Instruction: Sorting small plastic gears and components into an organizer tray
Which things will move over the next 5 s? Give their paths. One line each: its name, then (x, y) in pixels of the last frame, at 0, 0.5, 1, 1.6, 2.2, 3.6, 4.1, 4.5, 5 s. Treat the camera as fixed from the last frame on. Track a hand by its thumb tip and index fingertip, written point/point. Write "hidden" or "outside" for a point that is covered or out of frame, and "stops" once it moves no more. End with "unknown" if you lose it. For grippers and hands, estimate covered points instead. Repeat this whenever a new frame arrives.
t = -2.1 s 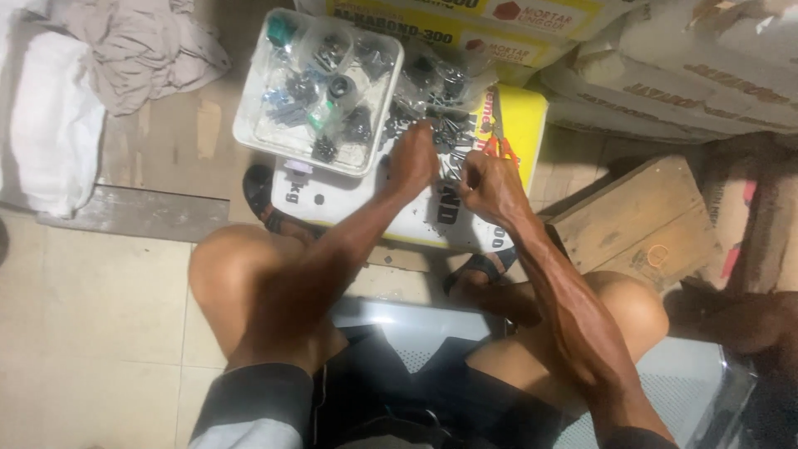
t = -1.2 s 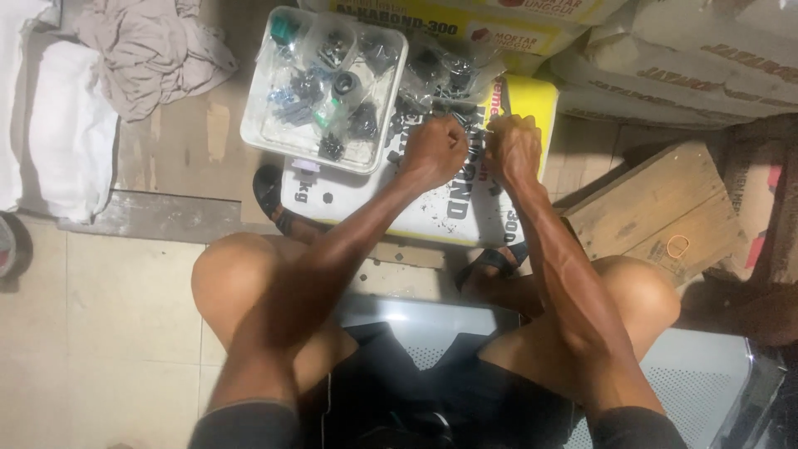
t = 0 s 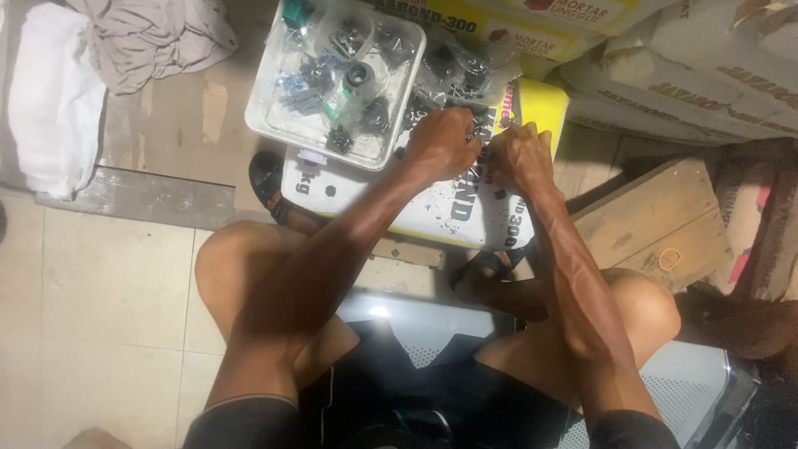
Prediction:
left hand: (476, 142)/(467, 144) (467, 148)/(461, 148) (473, 138)/(475, 146) (486, 130)/(484, 132) (439, 161)/(441, 158) (459, 148)/(454, 160) (460, 153)/(460, 162) (482, 139)/(481, 140) (444, 143)/(447, 137)
right hand: (502, 169)/(502, 151) (499, 158)/(495, 153) (506, 141)/(501, 124) (499, 130)/(501, 128) (488, 170)/(487, 164) (499, 147)/(494, 137) (482, 149)/(480, 146) (483, 150)/(487, 150) (496, 159)/(493, 155)

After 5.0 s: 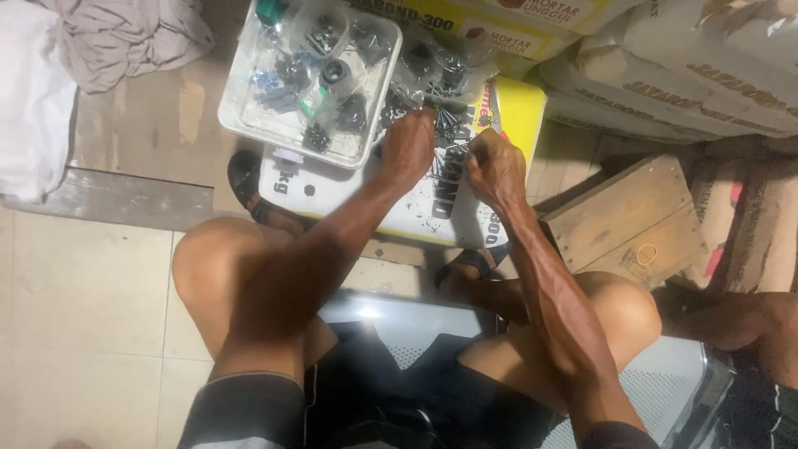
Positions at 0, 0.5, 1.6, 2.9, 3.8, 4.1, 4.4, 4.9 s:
left hand: (422, 140)/(425, 134) (423, 129)/(423, 129) (436, 134)/(442, 133) (468, 137)/(465, 148) (455, 134)/(453, 139) (432, 136)/(437, 134) (438, 116)/(430, 116) (436, 120)/(431, 120)
right hand: (475, 155)/(472, 152) (469, 141)/(467, 134) (464, 141)/(462, 135) (496, 141)/(489, 133) (466, 148)/(469, 151) (472, 172)/(471, 165) (464, 166)/(459, 156) (453, 150)/(454, 140)

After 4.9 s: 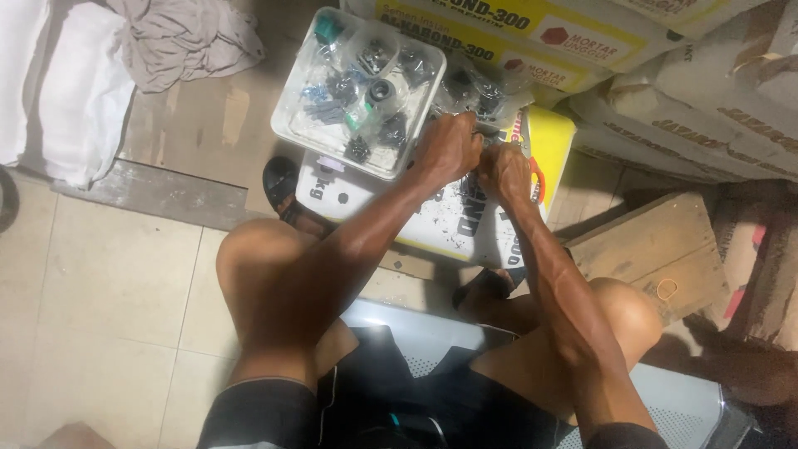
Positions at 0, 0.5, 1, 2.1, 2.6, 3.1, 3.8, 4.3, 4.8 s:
small metal shaft with black gear: hidden (492, 153) (502, 137) (495, 155) hidden hidden hidden hidden hidden
left hand: (475, 138)/(469, 138) (479, 161)/(488, 165) (487, 136)/(489, 142) (485, 147)/(484, 151) (453, 152)/(455, 147) (495, 133)/(495, 137) (485, 144)/(488, 142) (485, 134)/(486, 142) (482, 143)/(504, 139)
right hand: (483, 168)/(485, 159) (498, 157)/(496, 159) (510, 147)/(512, 136) (489, 158)/(493, 153) (506, 176)/(501, 168) (472, 158)/(478, 155) (485, 156)/(481, 155) (521, 138)/(518, 128) (516, 153)/(510, 139)

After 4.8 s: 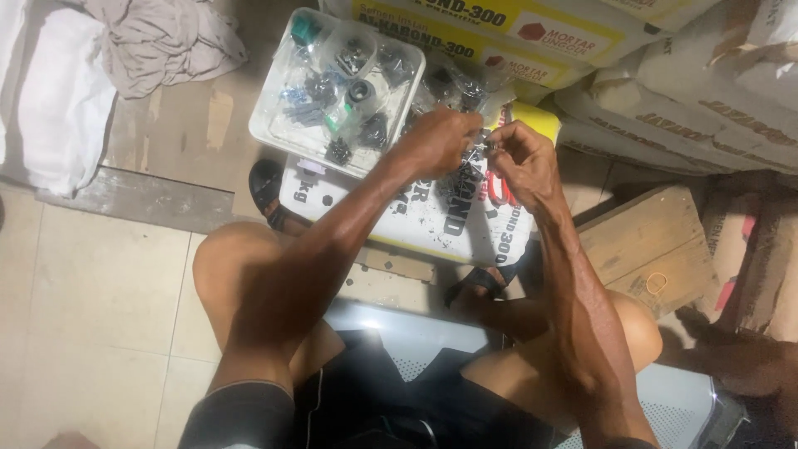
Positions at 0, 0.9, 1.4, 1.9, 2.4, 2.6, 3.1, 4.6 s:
small metal shaft with black gear: (485, 137) (474, 156) hidden hidden hidden hidden hidden hidden
left hand: (461, 145)/(483, 139) (456, 145)/(455, 147) (433, 158)/(432, 153) (425, 175)/(423, 172) (430, 179)/(430, 183) (429, 175)/(432, 181) (431, 173)/(432, 185) (468, 138)/(462, 142)
right hand: (495, 153)/(489, 140) (478, 164)/(479, 158) (459, 160)/(452, 149) (448, 162)/(448, 155) (455, 157)/(453, 155) (446, 157)/(447, 153) (453, 172)/(455, 164) (470, 140)/(473, 134)

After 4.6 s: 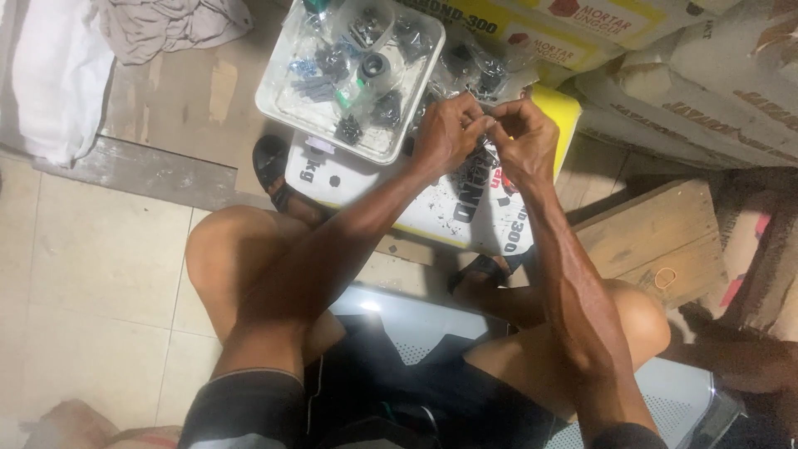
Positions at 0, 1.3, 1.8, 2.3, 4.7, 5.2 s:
thin metal rod: hidden hidden hidden hidden (461, 123) (491, 116)
left hand: (487, 118)/(481, 123) (457, 138)/(456, 119) (461, 133)/(472, 96) (474, 138)/(476, 147) outside/(750, 416) (483, 122)/(483, 123)
right hand: (491, 121)/(494, 115) (477, 139)/(473, 134) (485, 137)/(484, 140) (516, 136)/(513, 134) (437, 154)/(438, 149) (485, 126)/(490, 145)

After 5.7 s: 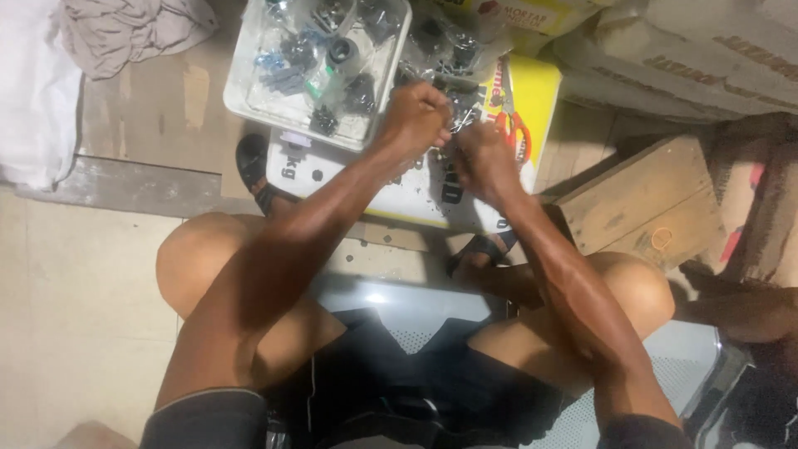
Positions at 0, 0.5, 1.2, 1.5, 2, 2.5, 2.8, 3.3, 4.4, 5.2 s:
small black plastic gear: hidden hidden hidden hidden hidden hidden hidden (458, 149) (449, 124) hidden
left hand: (441, 118)/(446, 114) (428, 116)/(433, 110) (427, 105)/(432, 98) (435, 109)/(444, 105) (426, 127)/(430, 130) (411, 161)/(410, 156) (413, 161)/(413, 162) (409, 154)/(411, 154) (439, 128)/(444, 121) (396, 164)/(395, 153)
right hand: (460, 152)/(459, 148) (447, 161)/(439, 160) (459, 130)/(451, 118) (459, 128)/(452, 117) (435, 146)/(433, 137) (461, 162)/(453, 155) (447, 167)/(447, 167) (453, 153)/(455, 159) (455, 128)/(448, 119) (446, 147)/(442, 141)

